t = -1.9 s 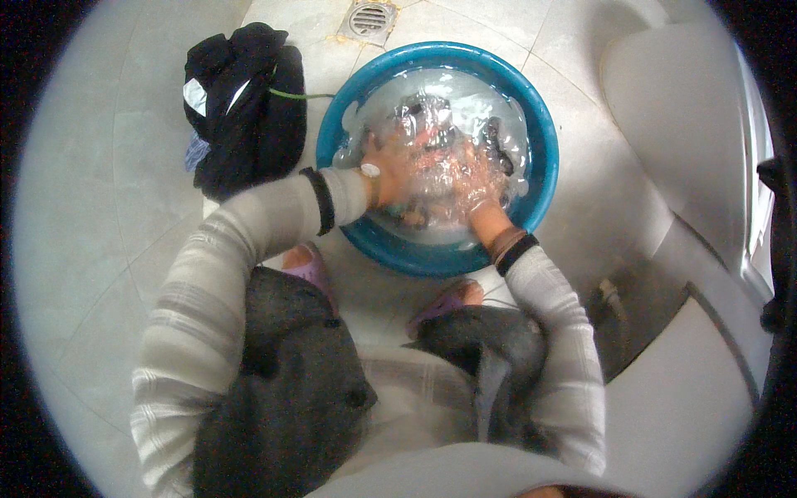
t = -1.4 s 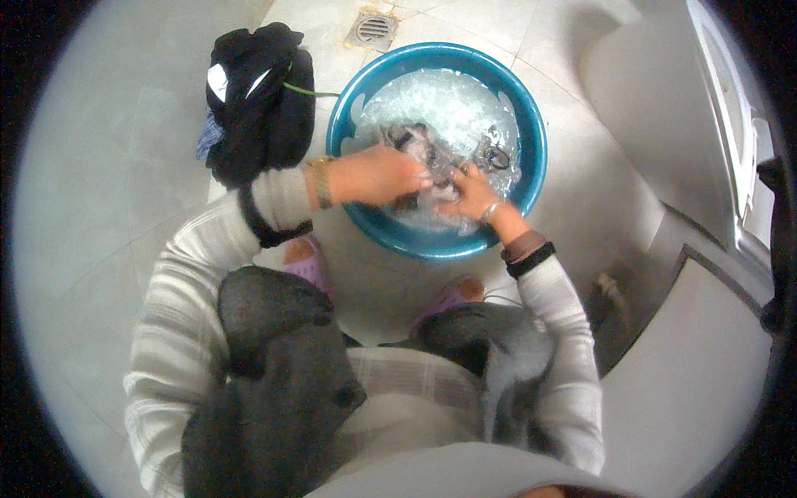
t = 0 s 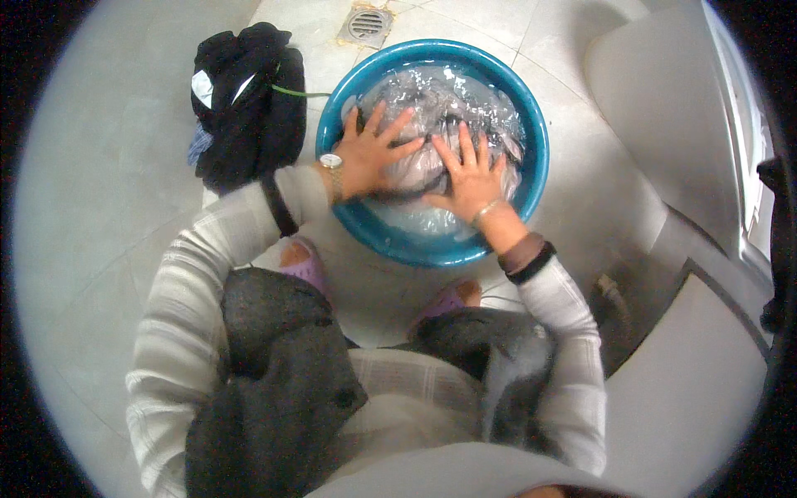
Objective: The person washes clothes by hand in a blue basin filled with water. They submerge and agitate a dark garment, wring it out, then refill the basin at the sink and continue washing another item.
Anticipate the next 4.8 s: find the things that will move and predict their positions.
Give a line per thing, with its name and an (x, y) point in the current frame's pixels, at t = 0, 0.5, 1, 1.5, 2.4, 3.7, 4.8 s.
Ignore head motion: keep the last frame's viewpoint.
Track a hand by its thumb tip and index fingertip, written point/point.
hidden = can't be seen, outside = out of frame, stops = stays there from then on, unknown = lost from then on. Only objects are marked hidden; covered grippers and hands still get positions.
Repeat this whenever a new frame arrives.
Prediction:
gray and black plaid garment: (430, 143) (430, 135) (429, 147) (474, 172) (442, 142) (421, 173) (420, 159)
left hand: (390, 186)/(420, 142) (404, 188)/(424, 153) (405, 193)/(396, 176) (429, 180)/(456, 116) (391, 118)/(380, 102) (408, 152)/(408, 143) (354, 144)/(342, 134)
right hand: (429, 201)/(435, 139) (440, 203)/(440, 157) (436, 182)/(437, 167) (585, 160)/(542, 202) (512, 153)/(512, 138) (435, 192)/(436, 137) (456, 203)/(476, 171)

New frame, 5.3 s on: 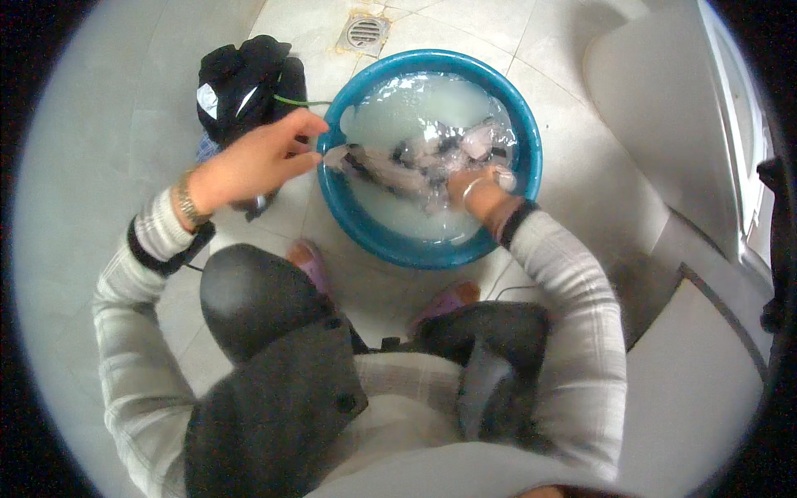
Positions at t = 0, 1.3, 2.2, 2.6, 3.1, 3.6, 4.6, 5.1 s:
gray and black plaid garment: (430, 166) (433, 197) (424, 195) (406, 159) (413, 150) (412, 184) (417, 211) (414, 193)
left hand: (315, 159)/(324, 132) (386, 142)/(464, 143) (429, 175)/(449, 189) (433, 180)/(430, 182) (427, 181)/(418, 158) (442, 211)/(411, 170) (444, 158)/(447, 158) (421, 170)/(407, 139)
right hand: (455, 198)/(461, 187) (457, 270)/(463, 242) (478, 211)/(389, 233) (394, 217)/(391, 222) (380, 218)/(396, 212) (463, 174)/(412, 178) (417, 206)/(389, 206) (384, 210)/(412, 182)

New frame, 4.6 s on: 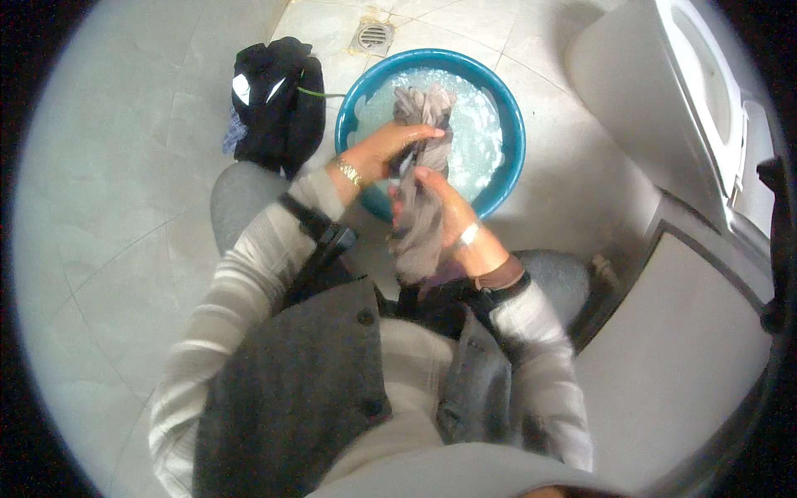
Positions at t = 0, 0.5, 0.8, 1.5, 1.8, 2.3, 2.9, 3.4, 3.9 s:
gray and black plaid garment: (421, 174) (418, 169) (416, 151) (426, 187) (421, 181) (418, 184) (411, 167) (428, 201) (431, 222)
left hand: (441, 130)/(444, 133) (425, 150)/(412, 125) (437, 129)/(401, 106) (389, 93)/(444, 105) (432, 127)/(437, 131) (435, 158)/(426, 154) (430, 119)/(432, 120) (404, 87)/(435, 114) (431, 132)/(427, 148)
right hand: (421, 167)/(397, 172) (393, 181)/(417, 159) (386, 183)/(428, 148) (459, 151)/(409, 161) (439, 157)/(408, 169) (397, 178)/(405, 176) (401, 172)/(409, 149) (442, 146)/(399, 156) (428, 162)/(399, 179)

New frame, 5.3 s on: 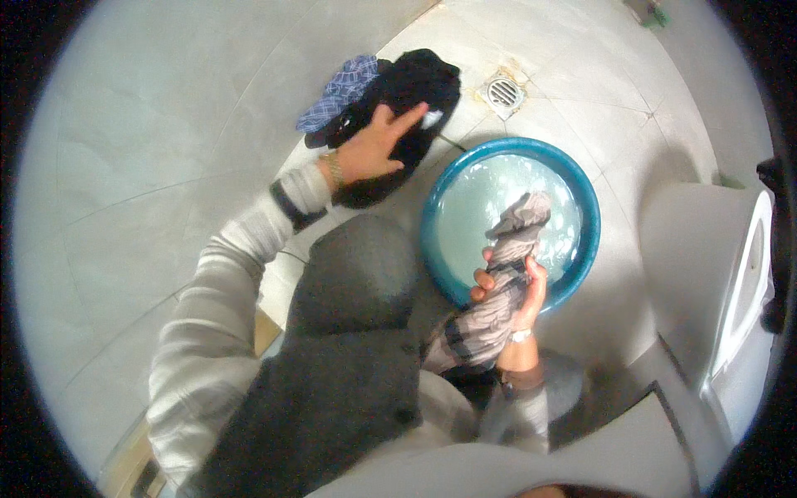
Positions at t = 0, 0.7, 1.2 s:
gray and black plaid garment: (496, 289) (511, 286) (516, 286)
black garment with green drawstring: (398, 122) (351, 118) (351, 118)
blue checked cloth: (339, 92) (351, 81) (450, 127)
left hand: (399, 163)/(422, 106) (337, 117)/(328, 94) (418, 177)/(416, 137)
right hand: (534, 258)/(500, 245) (551, 264)/(519, 245) (562, 271)/(522, 252)

